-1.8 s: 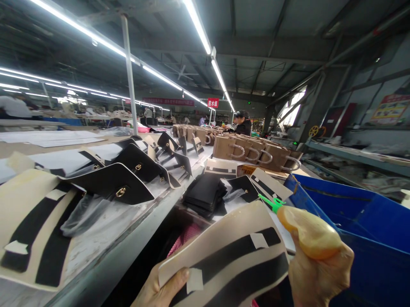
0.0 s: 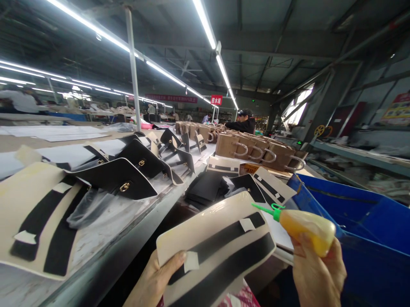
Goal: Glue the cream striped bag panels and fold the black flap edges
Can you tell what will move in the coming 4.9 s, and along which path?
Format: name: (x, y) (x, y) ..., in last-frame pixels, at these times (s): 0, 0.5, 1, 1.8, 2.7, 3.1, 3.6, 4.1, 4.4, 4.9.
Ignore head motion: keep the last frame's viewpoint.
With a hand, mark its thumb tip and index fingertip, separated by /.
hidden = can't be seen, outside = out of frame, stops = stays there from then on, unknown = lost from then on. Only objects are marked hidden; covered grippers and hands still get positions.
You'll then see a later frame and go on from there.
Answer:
yellow glue bottle with green nozzle: (306, 229) (285, 234) (310, 244) (332, 244) (339, 249) (306, 254) (347, 262) (355, 266) (380, 269) (275, 208)
cream bag panel with black stripes: (217, 249) (226, 240) (255, 235) (241, 248) (240, 248) (238, 241) (291, 224) (306, 227) stops
left hand: (182, 246)/(183, 241) (205, 224)/(211, 217) (237, 216)/(239, 212) (223, 227)/(226, 226) (219, 225)/(223, 222) (223, 219)/(225, 215) (262, 202)/(260, 192) (240, 213)/(240, 210) (229, 216)/(229, 214) (224, 217)/(225, 216)
right hand: (302, 228)/(310, 224) (288, 233)/(279, 227) (314, 243)/(310, 237) (324, 242)/(341, 247) (332, 247)/(346, 252) (310, 254)/(303, 249) (346, 260)/(343, 255) (358, 264)/(354, 259) (372, 260)/(366, 254) (277, 206)/(270, 202)

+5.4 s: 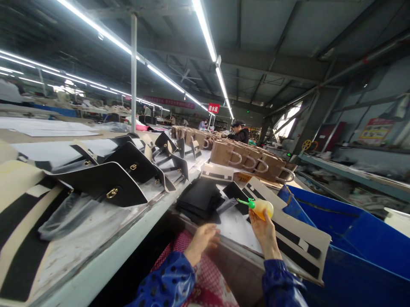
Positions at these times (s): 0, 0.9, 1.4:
yellow glue bottle with green nozzle: (262, 209) (264, 254) (261, 238)
cream bag panel with black stripes: (236, 194) (223, 227) (211, 245)
left hand: (216, 227)/(218, 226) (227, 218)/(226, 215) (208, 243)/(206, 237)
right hand: (265, 208)/(259, 205) (271, 258)/(252, 245) (263, 240)/(255, 231)

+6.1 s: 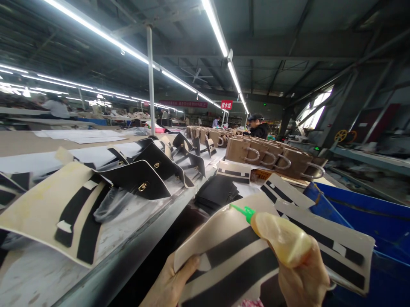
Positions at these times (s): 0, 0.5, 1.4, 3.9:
yellow glue bottle with green nozzle: (282, 237) (298, 234) (305, 237) (287, 227)
left hand: (198, 252)/(199, 250) (194, 255)/(195, 246) (192, 258)/(194, 252) (192, 251)/(195, 249)
right hand: (268, 243)/(283, 238) (287, 231)/(303, 237) (295, 233)/(312, 239) (276, 226)/(289, 229)

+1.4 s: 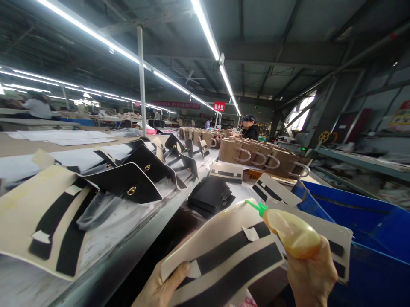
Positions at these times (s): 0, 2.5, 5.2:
yellow glue bottle with green nozzle: (291, 233) (276, 224) (177, 238)
cream bag panel with black stripes: (223, 258) (213, 253) (238, 199)
left hand: (184, 260)/(187, 254) (184, 253)/(188, 251) (184, 254)/(174, 222)
right hand: (283, 229)/(298, 234) (266, 224)/(278, 225) (177, 258)/(179, 225)

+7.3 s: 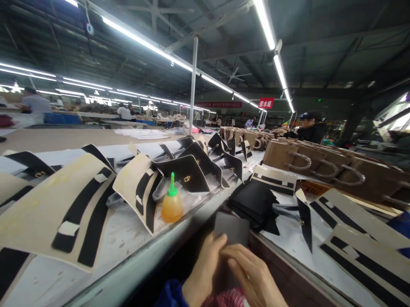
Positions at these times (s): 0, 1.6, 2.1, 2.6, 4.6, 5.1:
black leather piece: (231, 236) (229, 263) hidden hidden hidden outside
cream bag panel with black stripes: (10, 256) (10, 256) (10, 256) (10, 256) hidden (234, 263)
left hand: (234, 237)/(235, 230) (187, 228)/(194, 224) unknown
right hand: (234, 257)/(228, 255) (237, 248)/(236, 263) unknown

